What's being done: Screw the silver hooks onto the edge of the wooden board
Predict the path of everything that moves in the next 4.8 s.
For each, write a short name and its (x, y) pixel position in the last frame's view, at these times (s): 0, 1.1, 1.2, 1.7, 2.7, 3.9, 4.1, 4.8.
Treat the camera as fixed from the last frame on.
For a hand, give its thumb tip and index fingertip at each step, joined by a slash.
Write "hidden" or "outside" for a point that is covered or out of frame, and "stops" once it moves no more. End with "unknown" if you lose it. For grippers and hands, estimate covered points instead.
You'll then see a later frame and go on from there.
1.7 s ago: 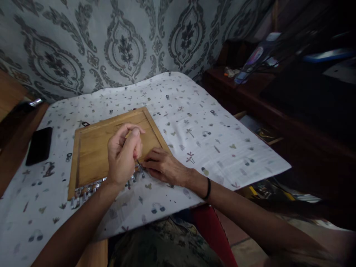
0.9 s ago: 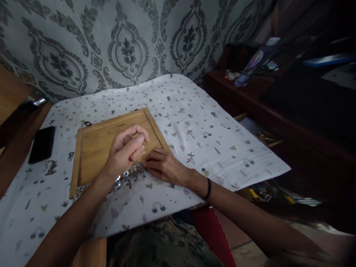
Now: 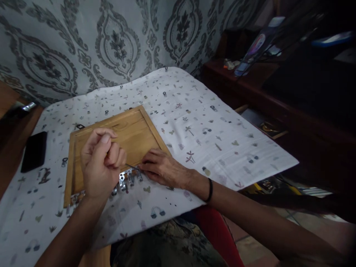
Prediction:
yellow-handled screwdriver: (118, 162) (125, 161) (126, 162) (134, 160) (135, 163) (127, 163) (126, 166) (128, 166)
left hand: (113, 132)/(114, 140) (128, 132)/(124, 140) (128, 134)/(123, 142) (139, 142)/(138, 149) (134, 140)/(134, 154) (126, 138)/(130, 155) (119, 134)/(123, 148) (138, 141)/(133, 157)

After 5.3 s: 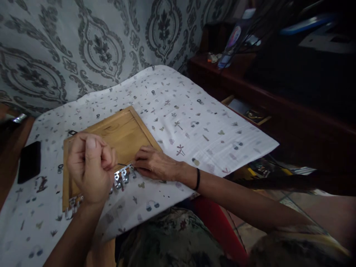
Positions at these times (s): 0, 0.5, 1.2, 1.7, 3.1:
left hand: (98, 131)/(104, 150) (105, 133)/(109, 150) (112, 133)/(115, 144) (103, 128)/(109, 148) (110, 123)/(113, 138)
right hand: (134, 170)/(133, 169) (134, 170)/(133, 169) (135, 170)/(133, 169) (134, 170)/(132, 168) (126, 166)/(127, 167)

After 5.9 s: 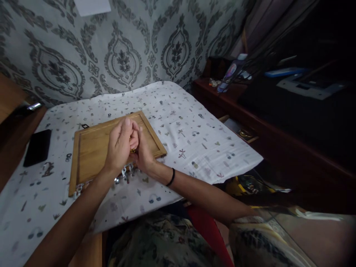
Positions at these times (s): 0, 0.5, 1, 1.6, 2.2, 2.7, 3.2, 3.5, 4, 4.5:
yellow-handled screwdriver: hidden hidden (132, 143) (137, 139) (134, 143) (140, 141) (141, 142) (142, 146) (142, 142) (142, 142)
left hand: (134, 116)/(137, 131) (130, 116)/(137, 137) (136, 116)/(137, 139) (134, 114)/(139, 137) (126, 118)/(136, 139) (139, 116)/(139, 140) (142, 121)/(139, 148) (143, 116)/(142, 133) (140, 114)/(141, 142) (141, 117)/(140, 135)
right hand: (138, 125)/(129, 141) (125, 140)/(131, 144) unknown

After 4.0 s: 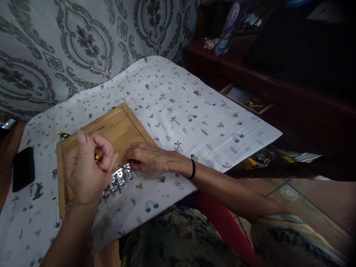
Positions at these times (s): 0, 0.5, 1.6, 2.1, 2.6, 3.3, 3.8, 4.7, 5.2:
yellow-handled screwdriver: (102, 159) (102, 160) (100, 159) (101, 162) (106, 162) (108, 165) (97, 160) hidden hidden
left hand: (85, 121)/(104, 158) (81, 128)/(102, 148) (81, 126)/(102, 148) (92, 125)/(105, 150) (97, 136)/(105, 169) (91, 127)/(108, 153) (92, 129)/(109, 152) (76, 141)/(108, 166) (77, 157)/(109, 176)
right hand: (129, 164)/(124, 168) (129, 168)/(126, 170) (131, 162)/(120, 163) (132, 163)/(121, 165) (132, 162)/(123, 166) (132, 162)/(121, 165) (132, 162)/(124, 166) (113, 170)/(121, 174) (117, 169)/(126, 171)

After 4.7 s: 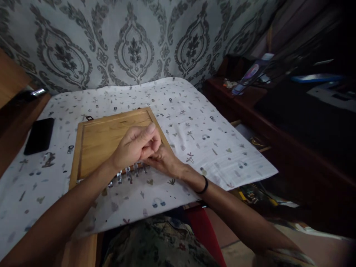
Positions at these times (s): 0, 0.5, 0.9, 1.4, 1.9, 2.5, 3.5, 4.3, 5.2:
yellow-handled screwdriver: hidden hidden hidden (152, 141) (153, 141) (146, 136) (146, 140) (150, 144) (153, 146)
left hand: (162, 123)/(155, 151) (169, 133)/(157, 159) (146, 122)/(148, 144) (160, 116)/(151, 147) (162, 122)/(144, 149) (145, 99)/(138, 138) (152, 113)/(138, 139) (153, 118)/(142, 149) (156, 119)/(149, 133)
right hand: (138, 159)/(140, 165) (141, 159)/(144, 164) (143, 161)/(140, 162) (146, 161)/(145, 163) (146, 161)/(146, 163) (147, 163)/(141, 163) (150, 162)/(143, 162) stops

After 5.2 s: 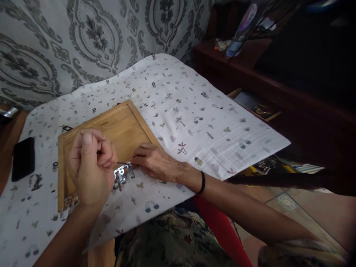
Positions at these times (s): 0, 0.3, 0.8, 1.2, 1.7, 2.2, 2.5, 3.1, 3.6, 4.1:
yellow-handled screwdriver: (107, 160) (113, 156) (103, 156) (107, 158) (104, 157) (101, 166) (100, 163) (106, 162) stops
left hand: (98, 125)/(103, 143) (114, 126)/(115, 141) (95, 126)/(108, 140) (96, 123)/(113, 149) (93, 125)/(105, 147) (91, 133)/(102, 158) (86, 131)/(99, 154) (102, 132)/(111, 155) (109, 137)/(118, 149) (94, 128)/(112, 152)

